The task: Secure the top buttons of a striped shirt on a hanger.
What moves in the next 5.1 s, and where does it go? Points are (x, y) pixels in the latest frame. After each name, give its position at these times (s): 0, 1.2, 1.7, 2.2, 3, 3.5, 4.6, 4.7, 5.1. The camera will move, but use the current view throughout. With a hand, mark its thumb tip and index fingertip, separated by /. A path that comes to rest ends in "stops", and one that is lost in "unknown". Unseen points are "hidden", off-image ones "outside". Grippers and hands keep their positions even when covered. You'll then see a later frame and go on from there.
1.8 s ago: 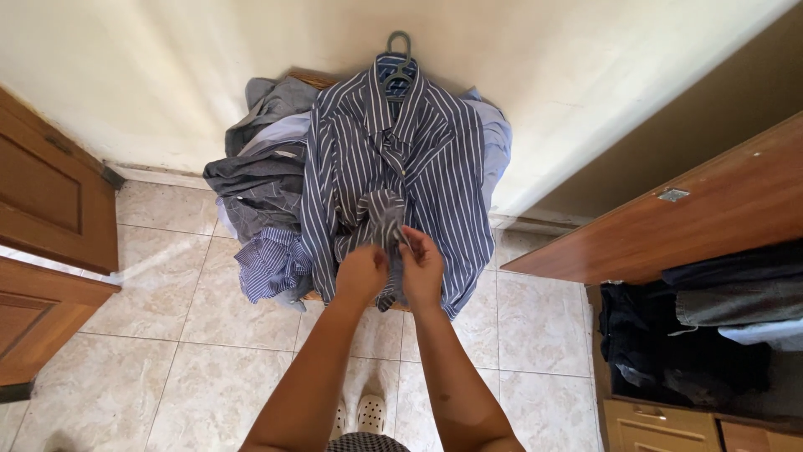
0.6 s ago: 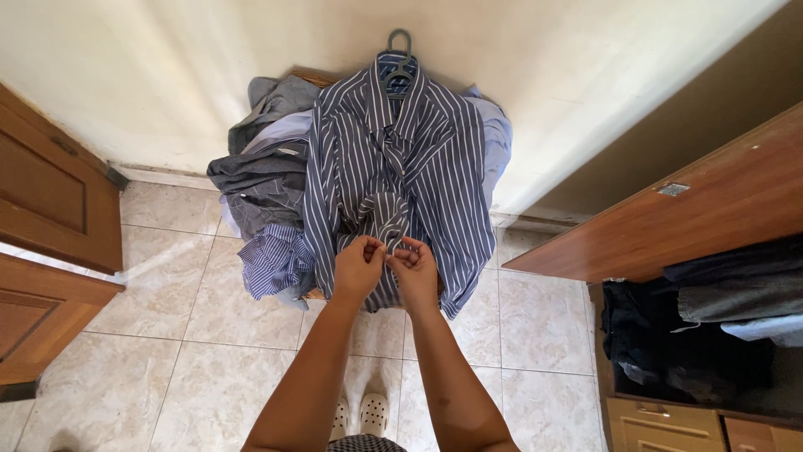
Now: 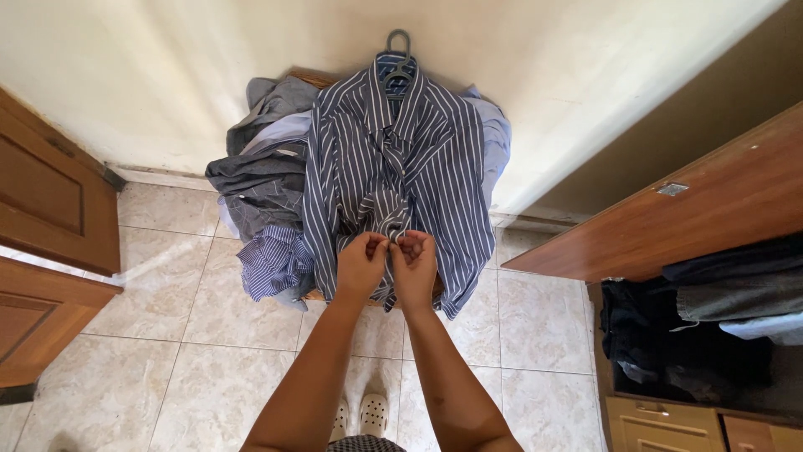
blue striped shirt on a gray hanger: (398, 176) (407, 182) (417, 181) (412, 182) (402, 180) (399, 180) stops
right hand: (394, 243)/(406, 232) (401, 250)/(407, 236) (400, 253)/(415, 247) (400, 249)/(421, 250) (391, 248)/(399, 233) (407, 238)/(401, 231) (394, 240)/(398, 237) (393, 240)/(396, 235) (390, 237)/(386, 232)

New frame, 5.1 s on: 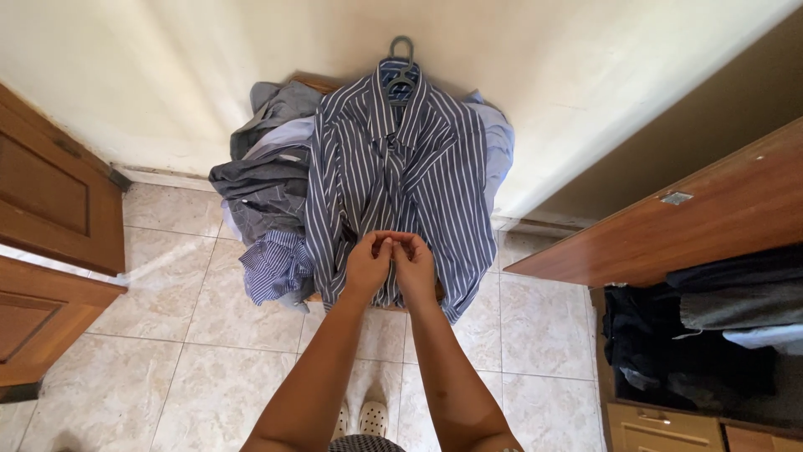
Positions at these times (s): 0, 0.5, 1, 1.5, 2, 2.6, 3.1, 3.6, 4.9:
blue striped shirt on a gray hanger: (399, 186) (399, 211) (391, 216) (385, 218) (391, 221) (380, 238) (394, 314) (435, 381) (378, 435)
left hand: (390, 238)/(395, 235) (388, 229)/(393, 228) (382, 184)/(385, 180) (378, 157)/(358, 129) (378, 162)/(367, 130) (366, 174)/(349, 158) (387, 251)/(380, 243) (433, 341)/(446, 320) (373, 367)/(375, 347)
right hand: (395, 241)/(390, 236) (395, 230)/(391, 228) (385, 183)/(385, 181) (388, 155)/(395, 132) (395, 157)/(405, 146) (398, 170)/(405, 164) (423, 241)/(427, 231) (449, 325)/(451, 313) (394, 386)/(404, 362)

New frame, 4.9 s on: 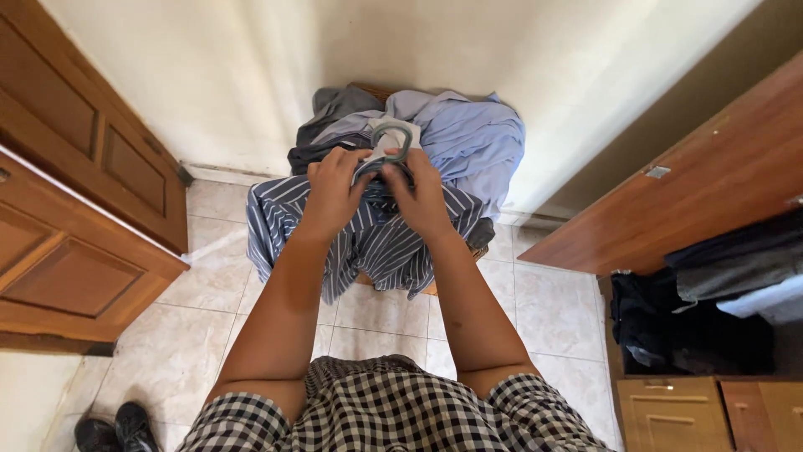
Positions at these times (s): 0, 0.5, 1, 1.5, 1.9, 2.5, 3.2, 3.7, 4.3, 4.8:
blue striped shirt on a gray hanger: (370, 229) (358, 232) (360, 229) (347, 220) (346, 221) (346, 219) (348, 228) (395, 224) (523, 278) (630, 345)
left hand: (368, 176)/(369, 152) (339, 165)/(342, 152) (344, 173)/(334, 165) (338, 158)/(317, 148) (343, 174)/(329, 152) (340, 161)/(321, 153) (338, 160)/(331, 148) (403, 164)/(395, 147) (562, 223)/(564, 209) (676, 280)/(681, 263)
right hand: (383, 171)/(391, 153) (371, 162)/(377, 162) (371, 155)/(381, 138) (367, 162)/(386, 146) (383, 154)/(391, 155) (363, 178)/(383, 157) (374, 189)/(382, 166) (437, 190)/(444, 176) (581, 245)/(595, 255) (709, 329)/(723, 319)

